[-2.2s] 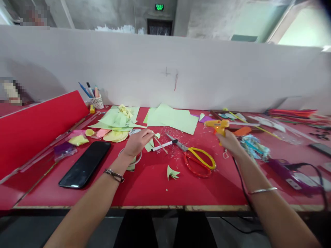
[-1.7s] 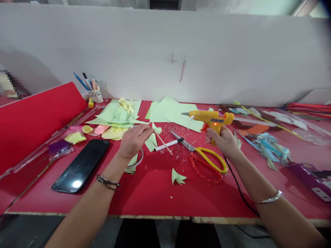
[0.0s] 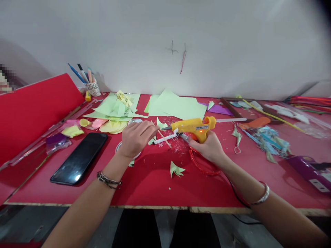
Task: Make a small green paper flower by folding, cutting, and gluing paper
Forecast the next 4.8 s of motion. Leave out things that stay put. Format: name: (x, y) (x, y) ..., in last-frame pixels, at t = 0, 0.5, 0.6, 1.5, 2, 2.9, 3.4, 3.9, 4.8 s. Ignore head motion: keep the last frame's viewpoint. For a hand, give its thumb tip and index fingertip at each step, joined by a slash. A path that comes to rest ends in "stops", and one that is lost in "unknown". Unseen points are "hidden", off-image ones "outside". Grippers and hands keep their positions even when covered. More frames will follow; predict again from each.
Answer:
yellow hot glue gun: (197, 127) (196, 127) (196, 127) (195, 127) (197, 126) (198, 124) (208, 127) (217, 130) (217, 130)
fan-folded green paper petals: (176, 169) (176, 169) (176, 169) (176, 169) (176, 169) (176, 169) (176, 169) (176, 169) (175, 137)
right hand: (188, 139)/(192, 140) (188, 139)/(192, 139) (188, 140)/(192, 140) (189, 140)/(192, 140) (191, 139)/(194, 139) (193, 136)/(197, 136) unknown

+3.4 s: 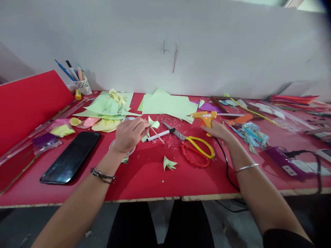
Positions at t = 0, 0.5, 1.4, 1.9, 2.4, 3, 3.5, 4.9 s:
yellow hot glue gun: (197, 123) (205, 125) stops
small folded green paper petal: (154, 123) (153, 123) (154, 123) (154, 124) (153, 124) (158, 128) stops
fan-folded green paper petals: (169, 164) (169, 164) (168, 133) (157, 159) (155, 157) (167, 120) (163, 126) (164, 128)
thin wooden stick: (157, 136) (156, 136) (157, 136) (155, 138) (153, 139) (155, 142) stops
left hand: (149, 127)/(149, 126) (148, 126)/(148, 126) (149, 126)/(148, 126) (149, 126)/(148, 126) (148, 126)/(148, 126) (154, 129)/(152, 130) (155, 129)/(153, 131) (156, 131)/(155, 133)

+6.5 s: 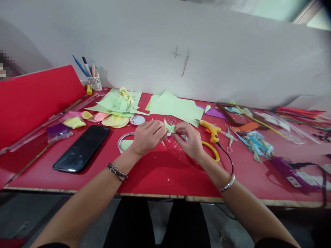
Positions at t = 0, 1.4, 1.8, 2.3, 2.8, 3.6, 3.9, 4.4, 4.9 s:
small folded green paper petal: (169, 127) (168, 128) (169, 127) (170, 131) (170, 131) (173, 133) (173, 133) (168, 137) (166, 137)
fan-folded green paper petals: (172, 129) (172, 130) (172, 129) (174, 130) (171, 132) (175, 135) (174, 135) (170, 137) (168, 139)
left hand: (168, 131)/(164, 134) (169, 132)/(165, 134) (167, 131)/(164, 133) (165, 132)/(165, 132) (166, 131)/(165, 133) (168, 135)/(169, 135) (166, 135)/(167, 135) (162, 130)/(165, 131) (160, 126)/(161, 128)

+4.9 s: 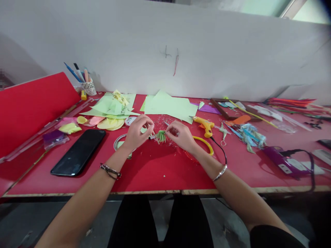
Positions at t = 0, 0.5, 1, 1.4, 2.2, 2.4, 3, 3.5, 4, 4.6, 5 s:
small folded green paper petal: (160, 136) (164, 146) (167, 148) (162, 148) (165, 146) (164, 145) stops
fan-folded green paper petals: (162, 137) (166, 147) (168, 150) (163, 150) (167, 146) (166, 145) stops
thin wooden stick: (156, 138) (155, 140) (150, 123) stops
left hand: (153, 125)/(154, 127) (154, 127)/(154, 130) (159, 140)/(164, 138) (160, 150)/(160, 146) (162, 148)/(161, 147) (164, 148)/(159, 147) (164, 146)/(159, 146) stops
right hand: (167, 133)/(166, 134) (169, 141)/(163, 142) (169, 143)/(167, 142) (164, 152)/(167, 146) (169, 147)/(166, 147) (168, 147)/(165, 143) (167, 145)/(166, 143) (167, 145)/(168, 141) (166, 144)/(166, 145) stops

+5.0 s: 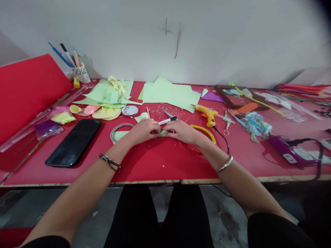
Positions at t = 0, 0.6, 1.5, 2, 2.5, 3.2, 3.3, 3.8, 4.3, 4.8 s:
yellow hot glue gun: (208, 114) (208, 114) (208, 114) (208, 114) (208, 114) (208, 113) (209, 110) (226, 104) (224, 105) (227, 107)
left hand: (162, 135)/(157, 135) (162, 134)/(157, 135) (162, 134)/(159, 135) (162, 133)/(158, 134) (162, 133)/(158, 135) (162, 133)/(156, 135) (162, 133)/(156, 136) (162, 132)/(157, 135) (161, 133)/(156, 135) (156, 131)/(158, 133)
right hand: (165, 135)/(164, 136) (165, 135)/(164, 137) (165, 132)/(163, 134) (165, 133)/(164, 136) (165, 133)/(165, 136) (207, 117)/(211, 118) (207, 114)/(211, 118) (219, 108)/(220, 108) (218, 112)/(224, 109) (218, 125)/(221, 122)

